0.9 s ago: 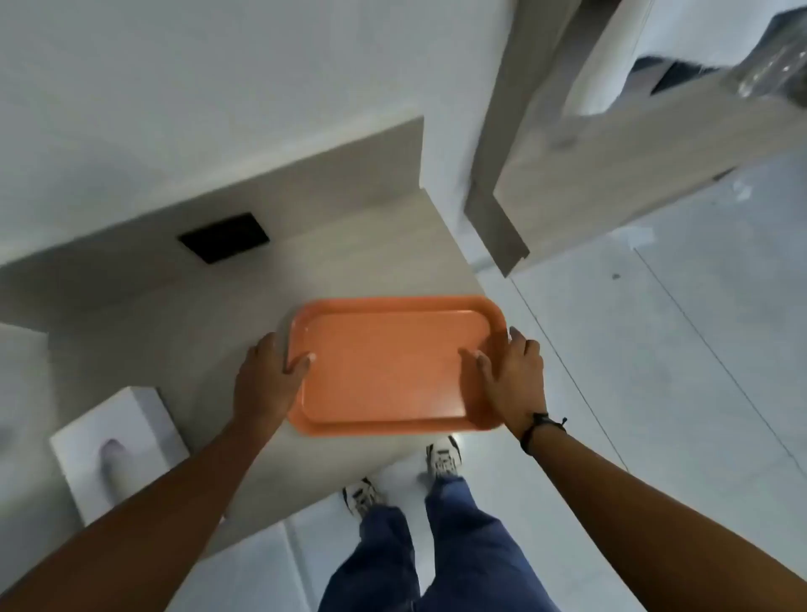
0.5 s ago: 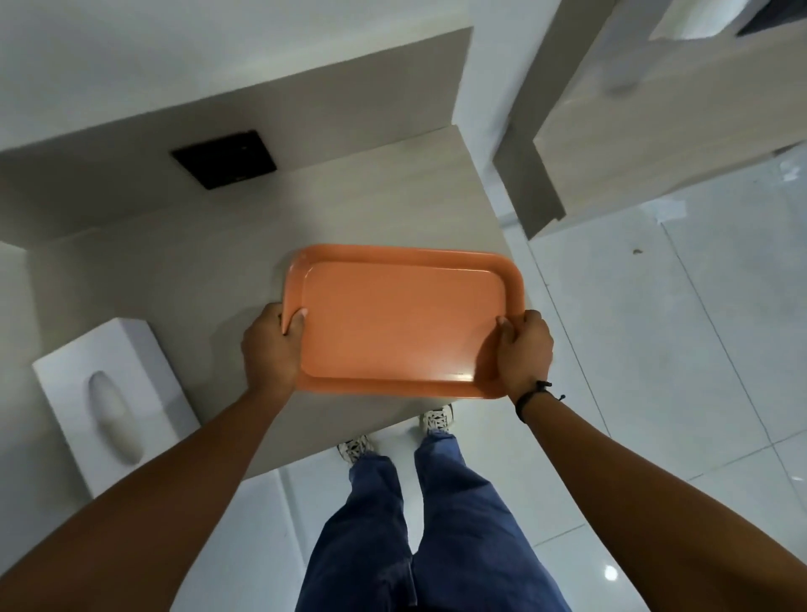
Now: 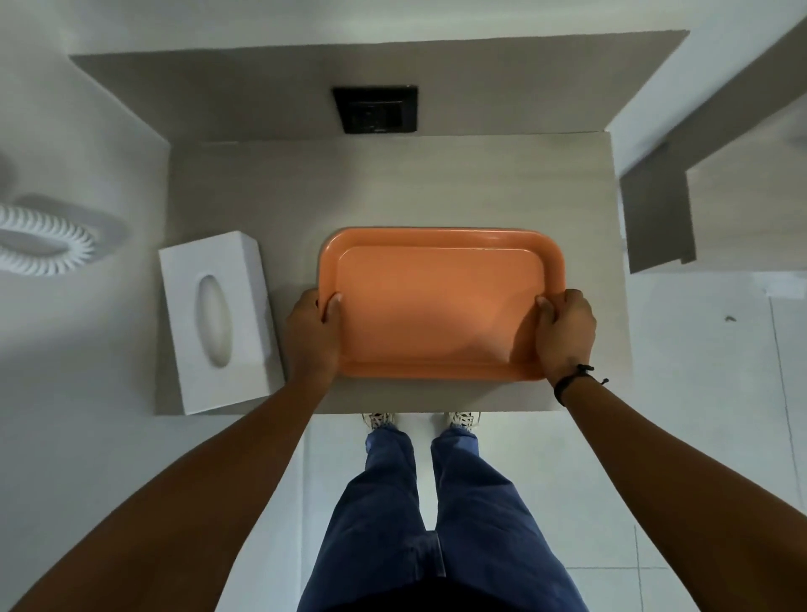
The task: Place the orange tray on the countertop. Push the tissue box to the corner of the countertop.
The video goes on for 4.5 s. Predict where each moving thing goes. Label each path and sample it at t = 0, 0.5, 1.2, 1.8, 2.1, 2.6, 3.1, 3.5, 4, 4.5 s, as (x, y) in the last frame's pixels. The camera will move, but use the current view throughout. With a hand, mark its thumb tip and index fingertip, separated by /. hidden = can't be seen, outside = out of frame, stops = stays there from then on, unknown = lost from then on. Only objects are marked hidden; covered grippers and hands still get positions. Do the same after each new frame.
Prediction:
orange plastic tray: (440, 304) (438, 303) (435, 278) (429, 210) (428, 197) stops
white tissue box: (216, 321) (216, 321) (216, 321) (216, 321) (216, 321) (216, 321) (208, 317) (204, 266) (196, 218) (192, 209)
left hand: (334, 291)/(333, 310) (346, 310)/(310, 285) (374, 342)/(342, 298) (368, 273)/(337, 230) (367, 258)/(336, 216) (264, 281)/(204, 256) (242, 316)/(178, 305) (237, 270)/(174, 248) (224, 220)/(165, 195) (234, 274)/(159, 250)
right hand: (548, 300)/(553, 307) (530, 309)/(561, 288) (473, 342)/(499, 296) (464, 264)/(491, 223) (464, 250)/(490, 211) (347, 341)/(341, 282) (329, 370)/(308, 321) (331, 369)/(310, 321) (330, 370)/(309, 322) (239, 237)/(261, 210)

